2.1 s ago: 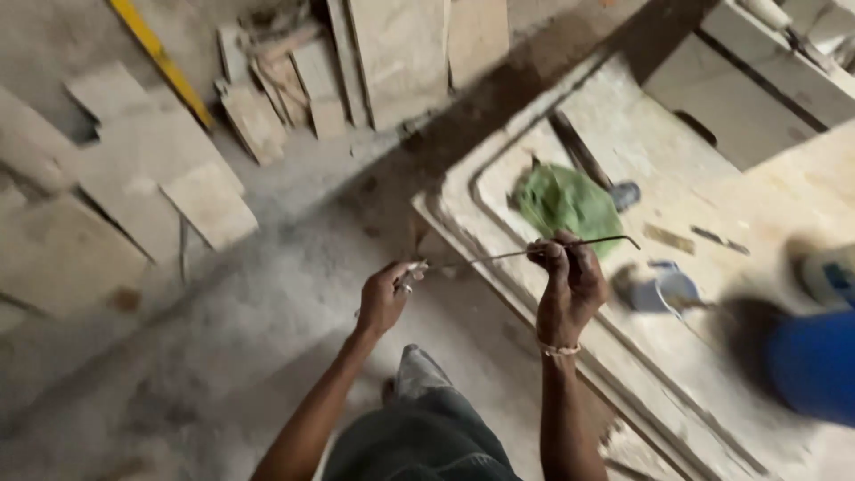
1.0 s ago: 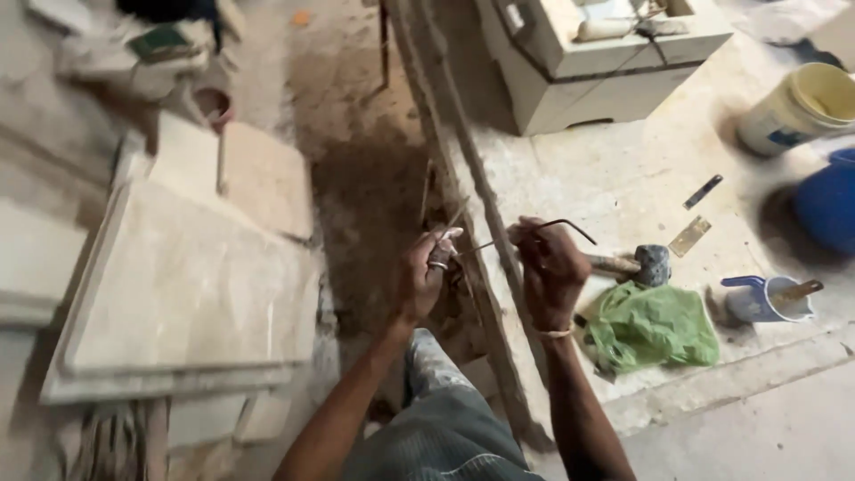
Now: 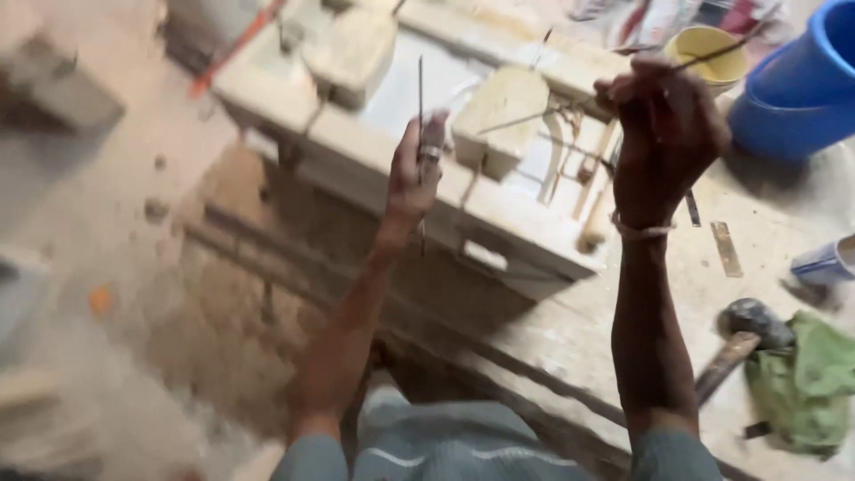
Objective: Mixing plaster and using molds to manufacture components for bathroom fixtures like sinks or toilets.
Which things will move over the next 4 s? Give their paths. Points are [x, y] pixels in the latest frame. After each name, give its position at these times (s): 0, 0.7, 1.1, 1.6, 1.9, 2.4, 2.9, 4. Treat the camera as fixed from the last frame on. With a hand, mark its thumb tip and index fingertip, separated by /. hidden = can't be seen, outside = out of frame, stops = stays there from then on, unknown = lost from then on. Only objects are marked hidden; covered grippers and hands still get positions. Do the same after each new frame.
thin L-shaped metal rod: [628, 88] outside [834, 21] [750, 65] [752, 78] [750, 72] [731, 74] outside
thin L-shaped metal rod: [421, 150] [424, 97] outside [659, 11] [658, 33] hidden hidden hidden
left hand: [437, 139]/[445, 119] [441, 80]/[456, 71] outside [668, 32]/[673, 22] [681, 51]/[677, 56] [666, 66]/[662, 68] [656, 85]/[655, 84] outside
right hand: [616, 86]/[629, 74] outside [851, 20]/[844, 14] [744, 64]/[744, 61] [743, 75]/[742, 73] [745, 68]/[741, 66] [720, 73]/[719, 71] outside

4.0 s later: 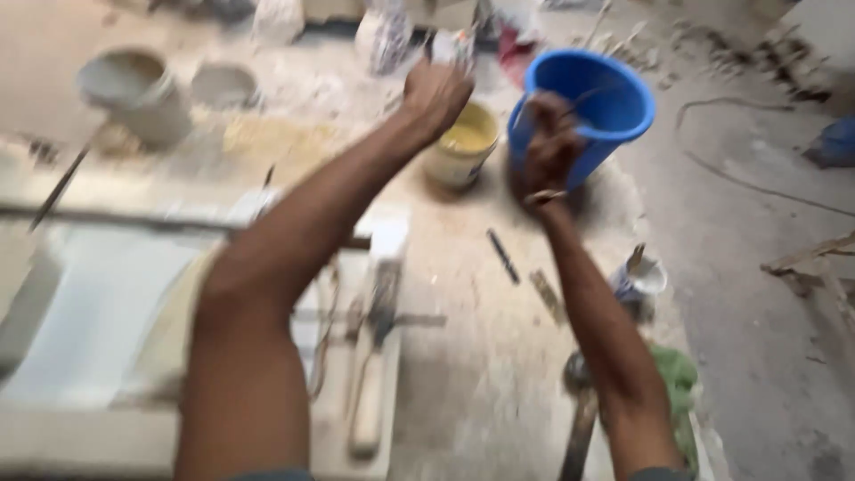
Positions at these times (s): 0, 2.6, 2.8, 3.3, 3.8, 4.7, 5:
thin L-shaped metal rod: [564, 110] hidden [168, 248] [197, 264] [199, 274] [201, 291] [222, 293]
thin L-shaped metal rod: hidden hidden hidden [152, 213] [231, 249] [96, 309] [139, 277]
left hand: [453, 87]/[448, 95] [68, 175]/[60, 179] [87, 163]/[77, 171] [157, 205]/[152, 197] [180, 263]/[181, 250] [66, 373]/[72, 352] [111, 360]/[110, 344]

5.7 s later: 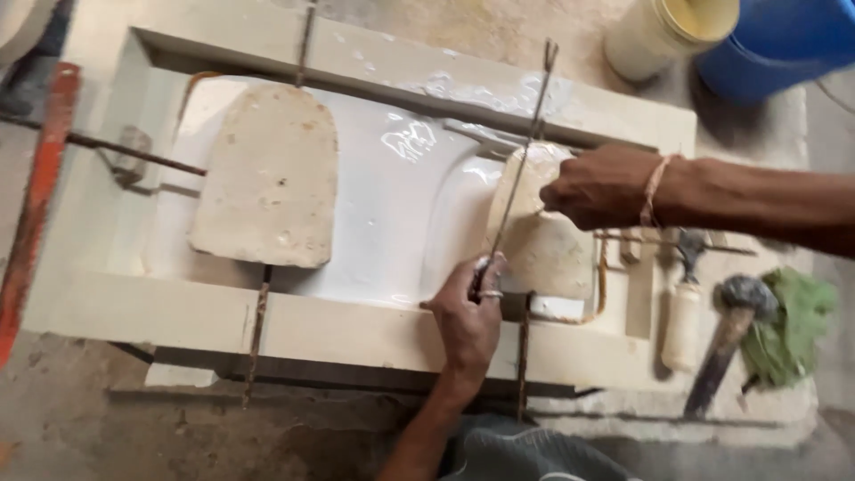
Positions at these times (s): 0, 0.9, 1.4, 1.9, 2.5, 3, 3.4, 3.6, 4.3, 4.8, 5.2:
thin L-shaped metal rod: [542, 210] hidden hidden [560, 193] stops
thin L-shaped metal rod: [518, 171] [502, 173] [502, 166] [487, 219] [485, 230] [443, 264] [372, 285] [362, 262] [368, 137] [304, 143] [280, 153]
left hand: [495, 264]/[490, 254] [514, 274]/[488, 256] [515, 270]/[485, 250] [503, 263]/[476, 235] [506, 270]/[480, 233] [447, 291]/[458, 262] [286, 224]/[275, 192] [257, 190]/[294, 173] [272, 180]/[284, 171] [285, 212]/[276, 171] [287, 216]/[276, 175]
right hand: [558, 202]/[571, 202] [550, 214]/[565, 221] [552, 206]/[559, 212] unknown

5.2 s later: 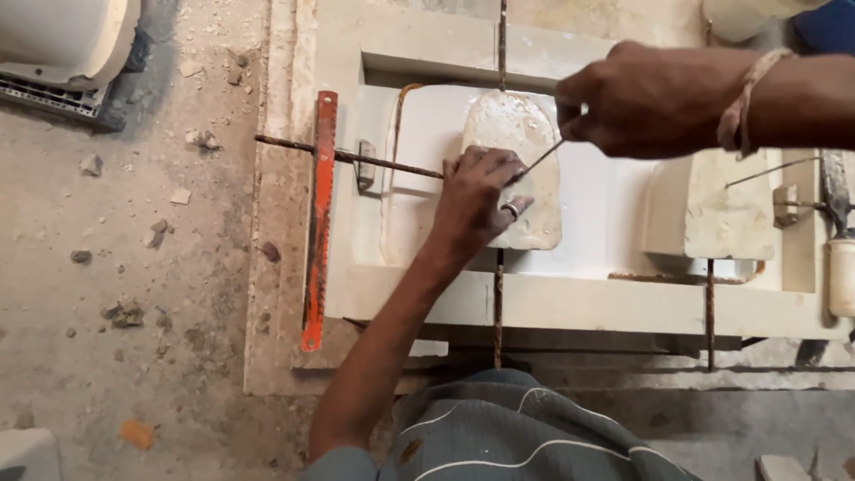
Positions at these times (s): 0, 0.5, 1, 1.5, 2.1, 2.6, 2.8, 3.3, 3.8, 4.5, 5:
thin L-shaped metal rod: [545, 155] [537, 169] [540, 171] [545, 169] [551, 172] [540, 179] [546, 174] [536, 183] [539, 182] [548, 181] [561, 188]
right hand: [572, 134]/[578, 133] [575, 160]/[570, 154] [584, 157]/[572, 152] [569, 169]/[573, 161] [568, 173]/[579, 171] [580, 188]/[577, 182] [558, 174]/[569, 170] [594, 191]/[576, 180] [592, 191]/[576, 181] [573, 184]/[584, 190] [587, 200]/[595, 199]

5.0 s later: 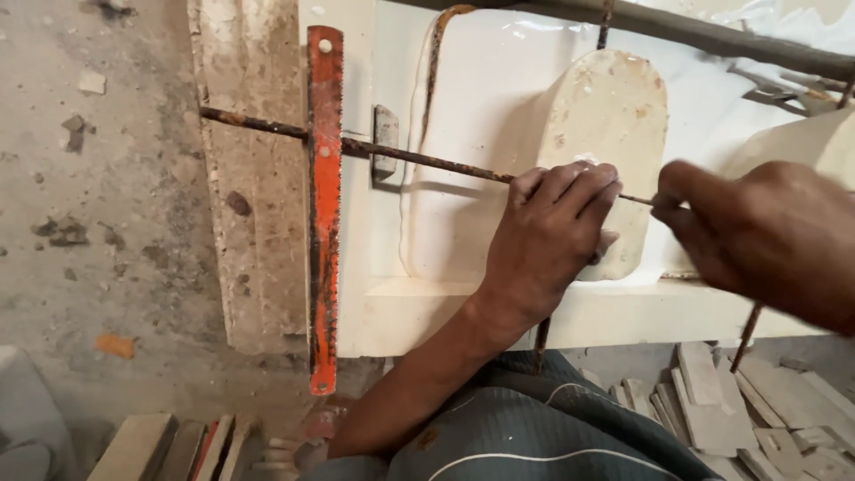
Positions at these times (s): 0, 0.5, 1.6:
thin L-shaped metal rod: [641, 200] hidden [645, 142]
left hand: [603, 237]/[612, 183] [589, 211]/[595, 164] [609, 177]/[595, 161]
right hand: [671, 221]/[676, 213] [628, 159]/[645, 127] [630, 182]/[628, 169]

